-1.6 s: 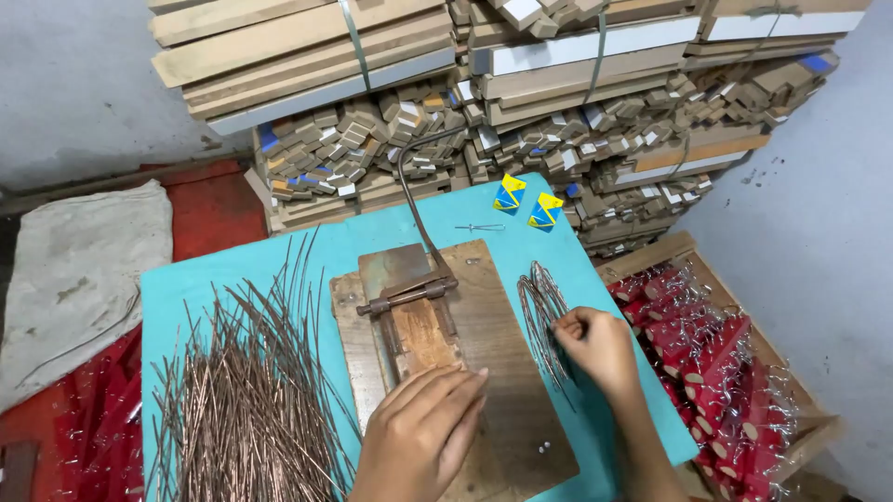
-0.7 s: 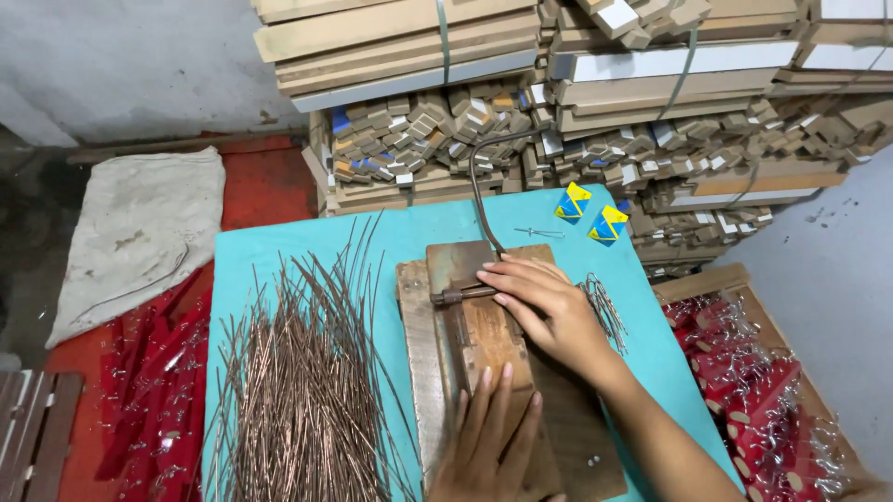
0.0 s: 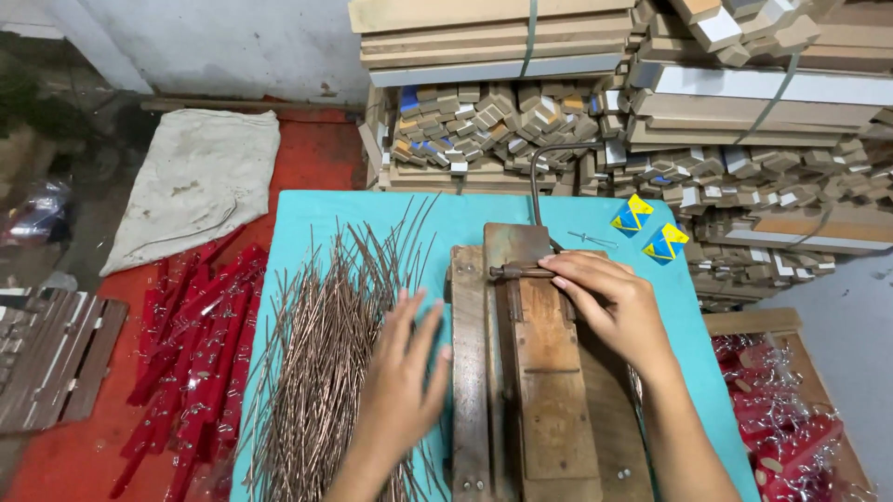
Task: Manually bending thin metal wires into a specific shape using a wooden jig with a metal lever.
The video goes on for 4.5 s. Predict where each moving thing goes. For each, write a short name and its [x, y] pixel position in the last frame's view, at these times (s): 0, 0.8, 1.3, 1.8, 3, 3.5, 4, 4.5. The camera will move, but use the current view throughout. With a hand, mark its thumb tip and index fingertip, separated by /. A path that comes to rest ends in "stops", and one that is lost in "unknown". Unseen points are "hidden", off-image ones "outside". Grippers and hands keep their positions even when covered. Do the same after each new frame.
small bunch of copper wires: hidden hidden [380, 282] [387, 249] [507, 166] [484, 182] [565, 182] [625, 201]
left hand: [448, 351]/[438, 301] [401, 303]/[383, 285] [393, 275]/[389, 275] [388, 230]/[380, 224] [491, 236]/[487, 218] [489, 258]/[484, 240] [537, 256]/[542, 241] [587, 277]/[591, 269]
right hand: [558, 283]/[545, 269] [481, 275]/[471, 263] [440, 235]/[435, 230] [418, 193]/[402, 174] [491, 199]/[481, 184] [485, 224]/[475, 209] [556, 206]/[546, 188] [618, 225]/[615, 219]

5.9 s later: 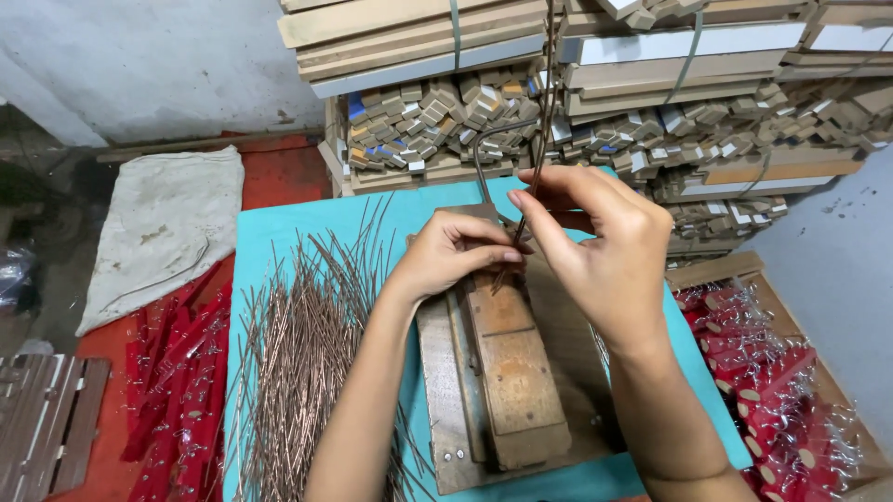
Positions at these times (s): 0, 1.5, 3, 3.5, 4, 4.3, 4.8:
small bunch of copper wires: [539, 153] [526, 141] [484, 108] [478, 115] [468, 135] [477, 151] [474, 200]
left hand: [513, 253]/[518, 254] [505, 220]/[508, 221] [489, 195]/[487, 190] [487, 198]/[484, 194] [484, 216]/[482, 211] [478, 215]/[474, 208] [482, 228]/[478, 214]
right hand: [516, 196]/[529, 185] [509, 145]/[514, 145] [475, 133]/[477, 129] [472, 141]/[473, 136] [469, 163]/[467, 157] [477, 180]/[475, 174] [477, 221]/[475, 213]

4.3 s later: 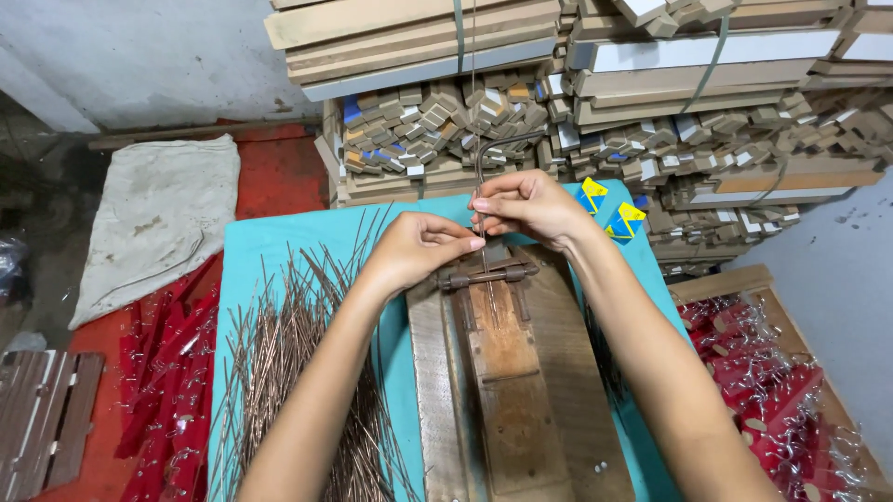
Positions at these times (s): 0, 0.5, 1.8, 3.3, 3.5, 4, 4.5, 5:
curved metal lever: [479, 165] [479, 165] [480, 170] [482, 129] [480, 142] [474, 155] stops
small bunch of copper wires: [479, 174] [473, 227] [482, 224] [476, 222] [477, 220] [479, 229] [482, 239] [479, 240]
left hand: [477, 246]/[474, 235] [482, 261]/[477, 242] [486, 214]/[481, 204] [481, 204]/[481, 209] [483, 212]/[481, 200] [483, 205]/[480, 189] [495, 390]/[509, 331] [496, 418]/[512, 348]
right hand: [478, 205]/[476, 198] [477, 250]/[474, 241] [514, 116]/[505, 144] [538, 69]/[526, 67] [511, 79]/[507, 88] [466, 181]/[465, 176] [469, 178]/[463, 178] [467, 177]/[454, 176]

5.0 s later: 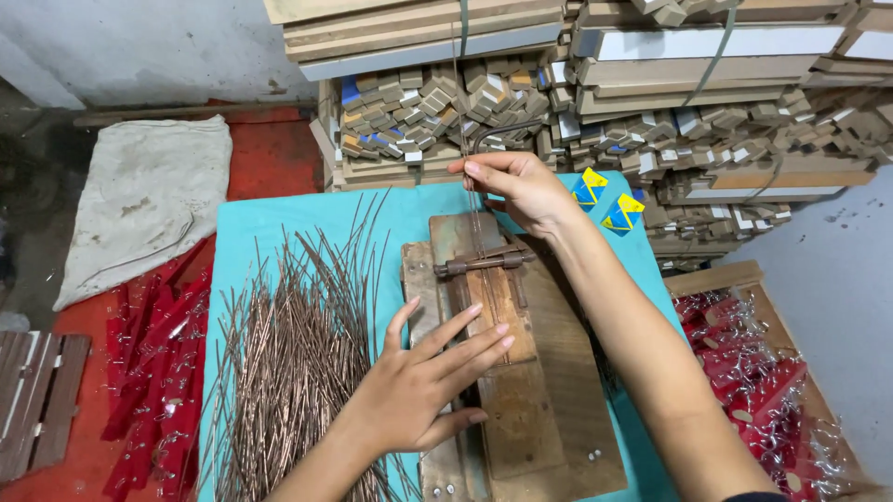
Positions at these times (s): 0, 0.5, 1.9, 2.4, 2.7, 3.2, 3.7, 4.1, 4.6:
curved metal lever: [474, 148] [475, 165] [545, 103] [652, 220] [633, 303] [613, 336] [621, 327] [624, 185] [510, 60]
small bunch of copper wires: [477, 234] [469, 237] [488, 264] [497, 310] [496, 325] [493, 335] [488, 325] [489, 315] [482, 307]
left hand: [490, 416]/[508, 345] [501, 447]/[514, 355] [511, 493]/[505, 353] [520, 477]/[509, 355] [509, 484]/[503, 361] [506, 497]/[503, 366] [513, 501]/[507, 363] [509, 484]/[505, 360] [495, 460]/[498, 361]
right hand: [467, 170]/[453, 168] [480, 131]/[464, 144] outside/[695, 4] [823, 432]/[836, 389] outside outside outside [834, 340]/[845, 327] [558, 11]/outside

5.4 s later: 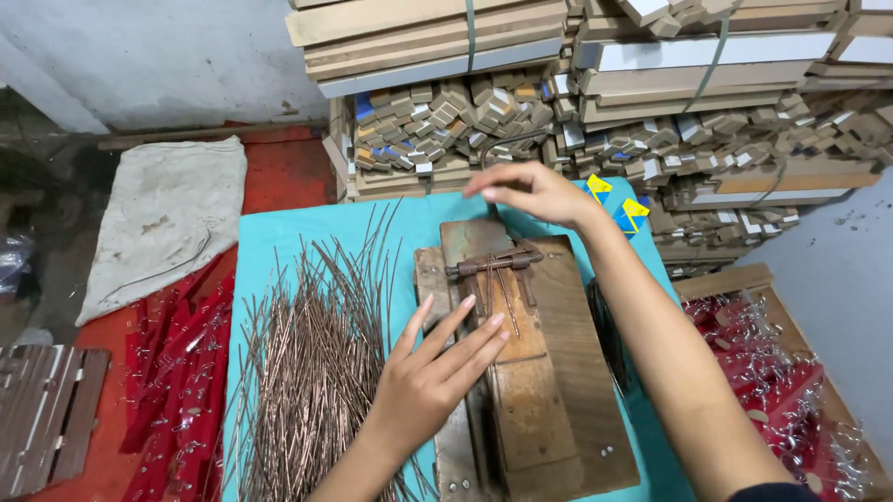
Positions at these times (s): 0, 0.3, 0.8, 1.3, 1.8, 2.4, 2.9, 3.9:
small bunch of copper wires: [495, 290] [498, 293] [481, 266] [471, 177] [567, 181] [637, 307] [621, 321] hidden
left hand: [473, 354]/[505, 333] [483, 353]/[506, 333] [462, 323]/[487, 308] [457, 266]/[432, 224] [569, 246]/[570, 246] [645, 326]/[623, 326] [615, 360]/[616, 343] [339, 365]/[317, 331]
right hand: [485, 197]/[466, 195] [502, 258]/[488, 254] [483, 229]/[473, 230] [483, 136]/[477, 137] [592, 99]/[584, 89] [644, 239]/[641, 230] [605, 270]/[606, 260] [525, 357]/[502, 344]

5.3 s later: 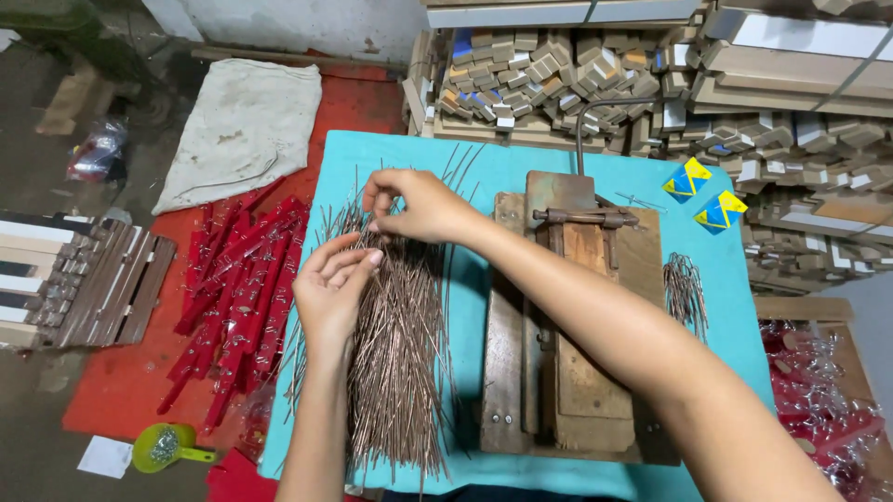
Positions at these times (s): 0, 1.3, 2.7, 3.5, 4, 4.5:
small bunch of copper wires: [374, 254] [529, 174] [689, 178] [674, 120] [610, 85] [586, 128]
left hand: [380, 254]/[355, 235] [563, 128]/[555, 103] [702, 185]/[719, 156] [697, 111]/[706, 69] [629, 37]/[628, 26] [598, 82]/[592, 70]
right hand: [373, 225]/[366, 211] [514, 243]/[504, 237] [615, 252]/[619, 237] [636, 195]/[631, 186] [598, 127]/[596, 124] [582, 158]/[576, 153]

